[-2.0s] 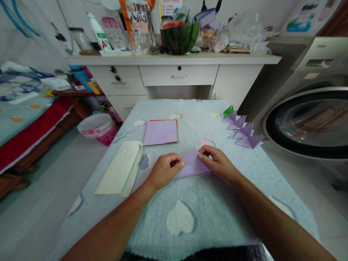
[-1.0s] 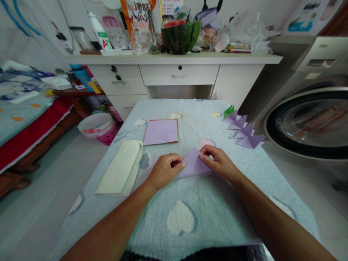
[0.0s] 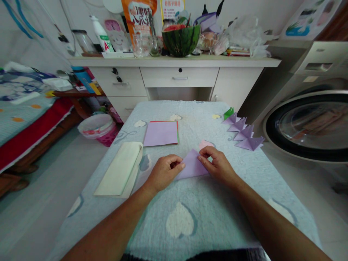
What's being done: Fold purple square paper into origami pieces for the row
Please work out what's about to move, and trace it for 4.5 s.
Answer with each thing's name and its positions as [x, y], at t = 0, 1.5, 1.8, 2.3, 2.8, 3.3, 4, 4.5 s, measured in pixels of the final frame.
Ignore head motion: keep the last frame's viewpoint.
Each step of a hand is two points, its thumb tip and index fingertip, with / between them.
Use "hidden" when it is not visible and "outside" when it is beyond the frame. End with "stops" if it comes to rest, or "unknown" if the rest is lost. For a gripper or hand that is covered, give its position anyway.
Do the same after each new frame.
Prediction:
purple square origami paper: [192, 165] [193, 167] [195, 170] [196, 170] [197, 171] [193, 170] stops
left hand: [185, 165]/[183, 169] [185, 167]/[183, 171] [187, 169]/[184, 173] [188, 170]/[185, 175] [188, 169]/[186, 174] [186, 168]/[182, 173] [182, 170]/[180, 167] [186, 172]/[191, 170]

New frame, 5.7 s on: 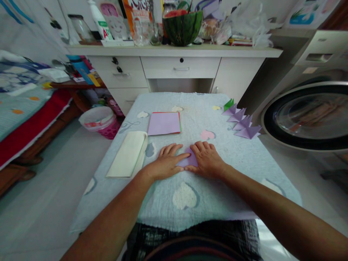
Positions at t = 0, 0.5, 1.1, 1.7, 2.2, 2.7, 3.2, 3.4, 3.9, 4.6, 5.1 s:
purple square origami paper: [190, 159] [188, 159] [194, 158] [195, 159] [188, 159] [188, 159] [194, 158] [193, 158] [193, 158] [196, 150] [192, 145]
left hand: [182, 168]/[189, 155] [177, 170]/[187, 156] [176, 170]/[186, 157] [175, 171]/[187, 157] [173, 172]/[184, 151] [182, 170]/[183, 147] [174, 174]/[178, 146] [171, 174]/[177, 146] [184, 175]/[186, 151] [186, 155]/[189, 147] [180, 150]/[182, 143]
right hand: [185, 166]/[192, 151] [193, 164]/[192, 145] [217, 161]/[217, 142] [210, 151]/[206, 149] [194, 164]/[192, 162] [191, 166]/[191, 162] [206, 166]/[208, 138] [215, 165]/[214, 137] [199, 159]/[199, 149] [211, 146]/[209, 146] [211, 151]/[206, 150]

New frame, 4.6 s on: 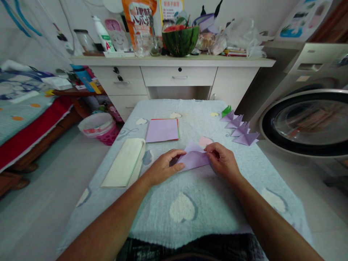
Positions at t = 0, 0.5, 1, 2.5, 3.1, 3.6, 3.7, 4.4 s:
left hand: [184, 164]/[187, 154] [178, 157]/[180, 151] [174, 156]/[178, 151] [185, 165]/[184, 160] [185, 161]/[180, 163] [186, 170]/[182, 172] [186, 171]/[179, 175] [184, 162]/[179, 156]
right hand: [209, 154]/[207, 154] [209, 158]/[204, 158] [209, 163]/[202, 157] [198, 161]/[197, 156] [201, 155]/[202, 161] [201, 167]/[197, 164] [201, 168]/[200, 170] [201, 165]/[197, 153]

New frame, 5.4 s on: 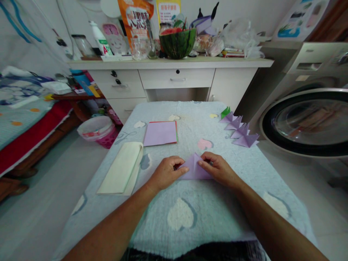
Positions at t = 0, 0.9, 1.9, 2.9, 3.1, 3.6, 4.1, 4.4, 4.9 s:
purple square origami paper: [195, 168] [192, 173] [192, 174] [192, 175] [192, 175] [194, 179] stops
right hand: [198, 161]/[202, 167] [196, 165]/[200, 171] [196, 166]/[200, 172] [196, 165]/[198, 169] [196, 165]/[199, 170] [194, 164]/[193, 165] [192, 165]/[194, 169] stops

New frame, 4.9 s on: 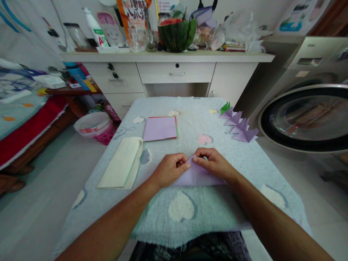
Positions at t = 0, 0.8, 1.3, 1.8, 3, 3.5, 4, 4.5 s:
purple square origami paper: [195, 174] [187, 161] [185, 161] [183, 161] stops
left hand: [191, 165]/[186, 169] [180, 155]/[177, 159] [179, 156]/[177, 158] [178, 156]/[176, 152] [179, 170]/[181, 157] [160, 174]/[166, 157] [173, 183]/[180, 171] [180, 186]/[182, 176]
right hand: [192, 159]/[195, 163] [196, 157]/[194, 154] [193, 159]/[189, 160] [188, 167]/[186, 166] [188, 168]/[187, 164] [188, 168]/[185, 162] [186, 168]/[185, 161] [183, 168]/[185, 156]

